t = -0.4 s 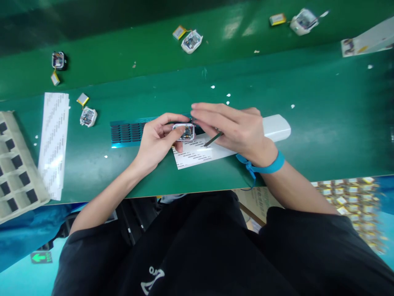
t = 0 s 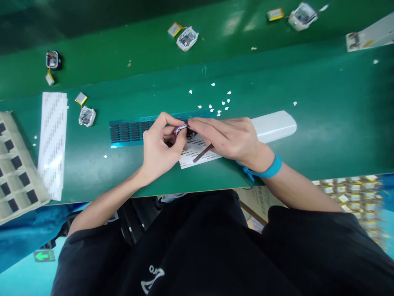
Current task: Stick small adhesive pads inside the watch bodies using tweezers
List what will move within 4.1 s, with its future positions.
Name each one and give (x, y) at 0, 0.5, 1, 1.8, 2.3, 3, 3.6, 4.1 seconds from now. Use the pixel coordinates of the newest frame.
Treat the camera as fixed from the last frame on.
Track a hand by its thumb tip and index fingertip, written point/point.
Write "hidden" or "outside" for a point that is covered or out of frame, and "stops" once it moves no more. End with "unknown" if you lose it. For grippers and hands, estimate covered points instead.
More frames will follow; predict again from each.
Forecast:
metal tweezers: (204, 152) (221, 136) (318, 86) (254, 131) (275, 128) (248, 133) (247, 133) (282, 128)
purple watch body with battery: (180, 132) (183, 135) (193, 138) (197, 148) (192, 142) (201, 139) (201, 139) (188, 124)
left hand: (193, 128)/(180, 129) (197, 131)/(181, 135) (204, 141)/(204, 136) (201, 149)/(207, 146) (199, 144)/(206, 138) (209, 152)/(213, 131) (207, 152)/(211, 130) (189, 126)/(195, 118)
right hand: (202, 128)/(189, 125) (193, 128)/(189, 130) (323, 60)/(231, 101) (240, 129)/(226, 138) (262, 121)/(246, 127) (229, 129)/(217, 133) (229, 130)/(217, 133) (243, 125)/(234, 120)

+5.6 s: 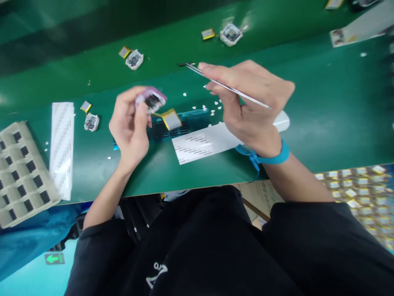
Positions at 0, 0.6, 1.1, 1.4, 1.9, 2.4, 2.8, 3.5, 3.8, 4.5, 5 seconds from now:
metal tweezers: (227, 86) (182, 131) (183, 135) (185, 137) (184, 136) (196, 139) (201, 129) (181, 120) (178, 118) (220, 109) (198, 132)
purple watch body with battery: (151, 100) (152, 107) (156, 110) (157, 109) (156, 110) (158, 112) (155, 106) (78, 72) (76, 74) (65, 84) (65, 84)
white watch body with battery: (134, 59) (134, 59) (134, 59) (134, 59) (134, 59) (134, 59) (134, 59) (134, 59) (103, 62) (175, 112) (177, 125)
left hand: (144, 103)/(160, 99) (155, 105)/(148, 116) (161, 107)/(149, 124) (160, 108)/(154, 120) (159, 107)/(151, 114) (161, 109)/(150, 120) (165, 107)/(152, 112) (98, 70)/(84, 72) (113, 80)/(100, 64) (181, 112)/(173, 102) (186, 123)/(171, 124)
right hand: (212, 84)/(194, 76) (184, 136)/(168, 127) (185, 138)/(168, 135) (184, 138)/(166, 137) (184, 136)/(167, 130) (186, 133)/(171, 127) (193, 126)/(178, 115) (189, 126)/(178, 121) (188, 126)/(173, 124) (206, 114)/(194, 117) (190, 125)/(183, 121)

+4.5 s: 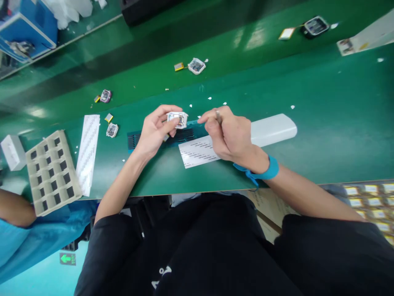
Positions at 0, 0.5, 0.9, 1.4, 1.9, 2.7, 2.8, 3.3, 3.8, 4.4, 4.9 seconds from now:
metal tweezers: (219, 118) (202, 138) (199, 138) (195, 133) (197, 131) (199, 140) (197, 143) (208, 139) (221, 100) (245, 129) (254, 125)
white watch body with battery: (177, 120) (181, 131) (179, 130) (183, 138) (180, 136) (182, 132) (183, 134) (182, 135) (195, 149) (201, 150) (199, 147)
left hand: (185, 120)/(179, 112) (189, 129)/(177, 130) (184, 125)/(180, 128) (192, 134)/(192, 135) (189, 132)/(189, 133) (191, 133)/(188, 129) (192, 136)/(188, 130) (190, 133)/(187, 133) (205, 151)/(202, 148) (199, 155)/(203, 156) (198, 155)/(206, 157)
right hand: (206, 122)/(196, 124) (194, 132)/(188, 128) (198, 130)/(187, 130) (202, 126)/(189, 128) (204, 124)/(188, 118) (206, 127)/(193, 128) (205, 129)/(192, 128) (195, 131)/(187, 130) (206, 103)/(207, 130) (237, 124)/(236, 136) (249, 118)/(239, 129)

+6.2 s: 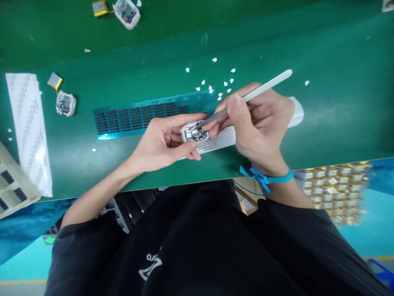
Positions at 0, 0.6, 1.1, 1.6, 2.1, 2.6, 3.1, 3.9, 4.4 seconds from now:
metal tweezers: (244, 99) (295, 89) (222, 96) (226, 95) (232, 93) (189, 125) (190, 130) (201, 127) (205, 121)
white watch body with battery: (195, 132) (188, 123) (175, 110) (177, 121) (133, 72) (143, 86) (148, 88) (148, 77) (17, 26)
left hand: (201, 142)/(210, 118) (191, 121)/(200, 110) (174, 106)/(180, 107) (175, 118)/(186, 120) (135, 65)/(138, 82) (153, 90)/(143, 102) (160, 90)/(149, 100) (169, 92)/(150, 90) (67, 36)/(27, 27)
right hand: (226, 97)/(219, 115) (271, 76)/(237, 94) (200, 105)/(202, 119) unknown

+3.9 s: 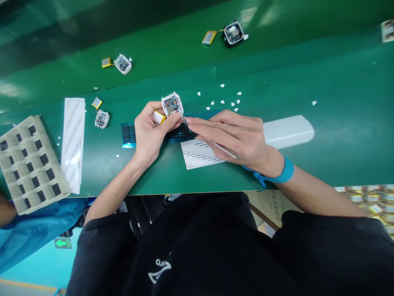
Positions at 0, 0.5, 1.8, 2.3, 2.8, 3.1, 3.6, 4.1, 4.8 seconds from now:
metal tweezers: (211, 140) (214, 136) (211, 125) (203, 138) (213, 122) (204, 134) (212, 139) (210, 120) (206, 143)
white watch body with battery: (172, 105) (85, 70) (78, 72) stops
white watch body with battery: (123, 64) (123, 64) (192, 127) (190, 129) (193, 133) stops
left hand: (185, 112)/(170, 110) (113, 73)/(88, 69) (204, 126)/(195, 114) (199, 128)/(200, 112) (204, 129)/(203, 124) (207, 131)/(202, 128) (212, 130)/(201, 130) (204, 128)/(199, 128) (207, 129)/(191, 126)
right hand: (200, 135)/(185, 127) (201, 131)/(189, 127) (202, 125)/(198, 120) (203, 129)/(195, 127) (206, 121)/(199, 121) (208, 125)/(196, 121) (206, 125)/(198, 120) (222, 111)/(203, 106) (213, 126)/(197, 124)

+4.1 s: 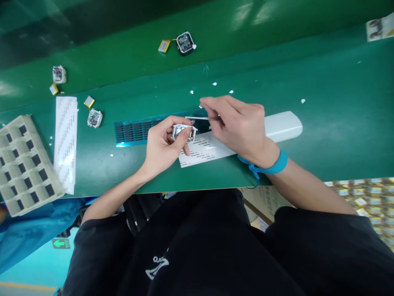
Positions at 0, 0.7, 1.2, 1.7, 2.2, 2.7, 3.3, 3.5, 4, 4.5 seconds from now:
metal tweezers: (202, 118) (198, 141) (207, 132) (231, 90) (262, 123) (251, 129) (269, 114) (258, 120) (254, 120) (251, 122)
white watch body with battery: (184, 133) (184, 131) (183, 133) (196, 146) (198, 151) (199, 146) (201, 138) stops
left hand: (195, 126)/(192, 126) (198, 128)/(184, 125) (193, 127)/(182, 131) (210, 148)/(205, 144) (201, 151)/(202, 150) (206, 153)/(208, 153) (203, 140)/(213, 131) (199, 137)/(213, 127) (200, 139)/(215, 127) (202, 139)/(212, 127)
right hand: (214, 109)/(195, 104) (205, 124)/(189, 122) (191, 125)/(188, 127) (217, 94)/(208, 118) (233, 130)/(242, 130) (229, 134)/(226, 144) (244, 109)/(231, 122) (229, 117)/(223, 130) (226, 117)/(219, 129) (221, 120)/(215, 132)

